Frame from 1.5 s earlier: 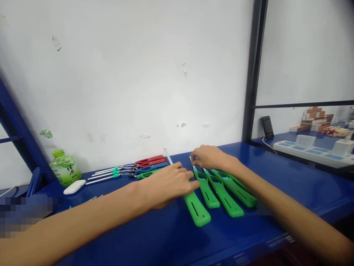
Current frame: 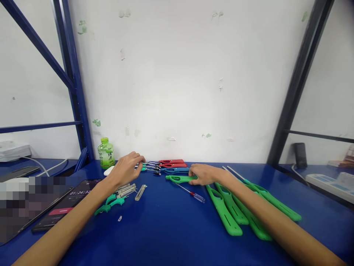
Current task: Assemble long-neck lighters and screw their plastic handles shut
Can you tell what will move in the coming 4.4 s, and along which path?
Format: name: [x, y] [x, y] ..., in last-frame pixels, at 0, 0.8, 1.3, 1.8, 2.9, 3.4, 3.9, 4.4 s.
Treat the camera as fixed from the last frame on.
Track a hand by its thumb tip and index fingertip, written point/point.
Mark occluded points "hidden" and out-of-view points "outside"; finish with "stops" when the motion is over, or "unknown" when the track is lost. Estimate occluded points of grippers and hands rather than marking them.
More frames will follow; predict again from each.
green handle base shell: [183, 180] [166, 215] [166, 215] [166, 215] [166, 215] [164, 217] [164, 221] [163, 222]
green handle cover shell: [183, 178] [165, 212] [189, 172] [193, 178] stops
metal lighter neck with teal collar: [143, 168] [143, 169] [143, 170] [142, 165] [149, 215] [137, 225] [131, 233] [131, 234]
left hand: [140, 162]/[144, 165] [143, 173]/[143, 167] [143, 174]/[144, 168] [142, 167]/[143, 160] [143, 222]/[151, 213] [132, 229]/[140, 223] [126, 231]/[134, 232] [124, 234]/[131, 243]
right hand: [190, 185]/[190, 179] [178, 218]/[175, 209] [196, 177]/[195, 171] [195, 176]/[195, 171] [163, 211]/[158, 211] [156, 219]/[152, 218] [149, 224]/[144, 225] [156, 220]/[147, 226]

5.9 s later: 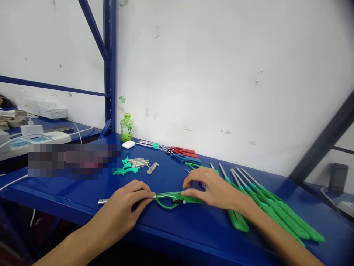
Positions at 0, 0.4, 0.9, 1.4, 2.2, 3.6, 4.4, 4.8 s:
teal plastic trigger: hidden hidden hidden hidden [133, 170] [134, 172] [170, 196] [172, 197]
left hand: [152, 196]/[158, 199] [153, 196]/[158, 198] [152, 196]/[157, 197] [152, 197]/[157, 197] [154, 197]/[157, 194] [135, 169]/[134, 171] [161, 192]/[168, 194] [164, 193]/[169, 196]
right hand: [182, 193]/[184, 191] [180, 203]/[183, 202] [181, 194]/[184, 193] [181, 201]/[184, 198] [180, 202]/[182, 203] [181, 200]/[181, 202] [181, 200]/[183, 199] [181, 199]/[182, 199]

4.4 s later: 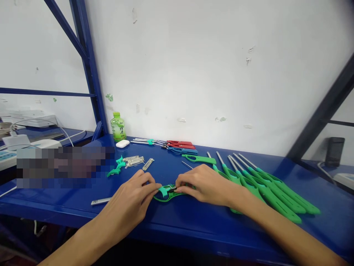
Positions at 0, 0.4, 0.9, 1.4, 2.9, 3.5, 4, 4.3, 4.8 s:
right hand: [177, 192]/[179, 192] [176, 191]/[178, 191] [176, 192]/[178, 192] [175, 194]/[177, 193] [173, 181]/[173, 182] [175, 197]/[179, 193] [176, 192]/[179, 193] stops

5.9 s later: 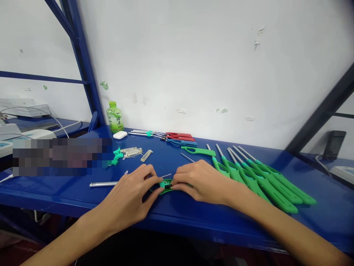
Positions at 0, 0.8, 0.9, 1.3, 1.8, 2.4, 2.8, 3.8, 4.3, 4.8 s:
left hand: [160, 187]/[164, 184] [157, 187]/[163, 185] [157, 187]/[163, 186] [157, 187]/[162, 185] [156, 184]/[162, 184] [154, 185]/[161, 185] [155, 186]/[162, 187] [150, 184]/[154, 180] [141, 182]/[146, 184] [149, 185]/[152, 184]
right hand: [173, 187]/[176, 189] [171, 190]/[178, 192] [171, 191]/[178, 193] [171, 191]/[177, 194] [167, 188]/[172, 190] [165, 190]/[172, 193] [167, 194]/[172, 196] [162, 197]/[158, 182] [167, 195]/[159, 184] [169, 184]/[163, 182]

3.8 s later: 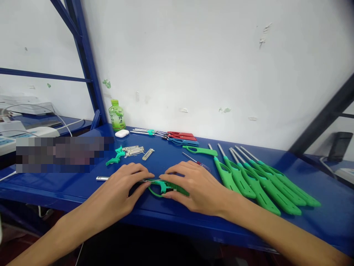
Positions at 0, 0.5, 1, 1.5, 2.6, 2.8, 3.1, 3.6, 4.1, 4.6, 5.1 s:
left hand: [151, 183]/[156, 179] [143, 180]/[148, 182] [151, 183]/[154, 182] [152, 185]/[158, 187] [147, 187]/[170, 188] [145, 187]/[169, 188] [145, 186]/[170, 187] [144, 187]/[172, 188] [149, 187]/[169, 184] [151, 187]/[165, 188] [152, 186]/[166, 185]
right hand: [164, 196]/[160, 181] [168, 193]/[161, 183] [171, 183]/[165, 181] [172, 184]/[168, 186] [180, 184]/[170, 186] [180, 184]/[170, 186] [178, 184]/[170, 185] [175, 185]/[171, 186] [173, 185]/[167, 184] [172, 186]/[167, 185] [174, 183]/[167, 183]

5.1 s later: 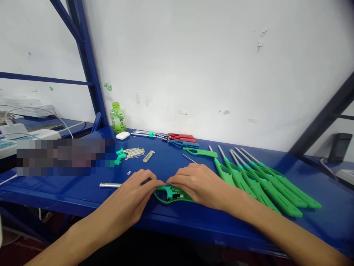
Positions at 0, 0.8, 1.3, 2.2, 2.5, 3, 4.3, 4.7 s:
clear lighter fuel tank: [149, 156] [149, 156] [171, 153] [185, 166] [186, 161] [182, 158] [176, 168] [182, 156]
small metal valve lever: [129, 173] hidden hidden [129, 173] [152, 156] [170, 150] [173, 164] [179, 156]
left hand: [153, 189]/[166, 187] [148, 154]/[142, 158] [170, 157]/[161, 163] [132, 173]/[129, 174] [158, 157]/[154, 161] [172, 152]/[173, 153] [174, 167]/[160, 164] [173, 154]/[172, 158]
right hand: [175, 185]/[167, 185] [184, 163]/[177, 162] [178, 158]/[179, 167] [181, 159]/[182, 169] [180, 159]/[180, 165] [178, 161]/[175, 160] [175, 170]/[169, 166] [182, 159]/[177, 157]

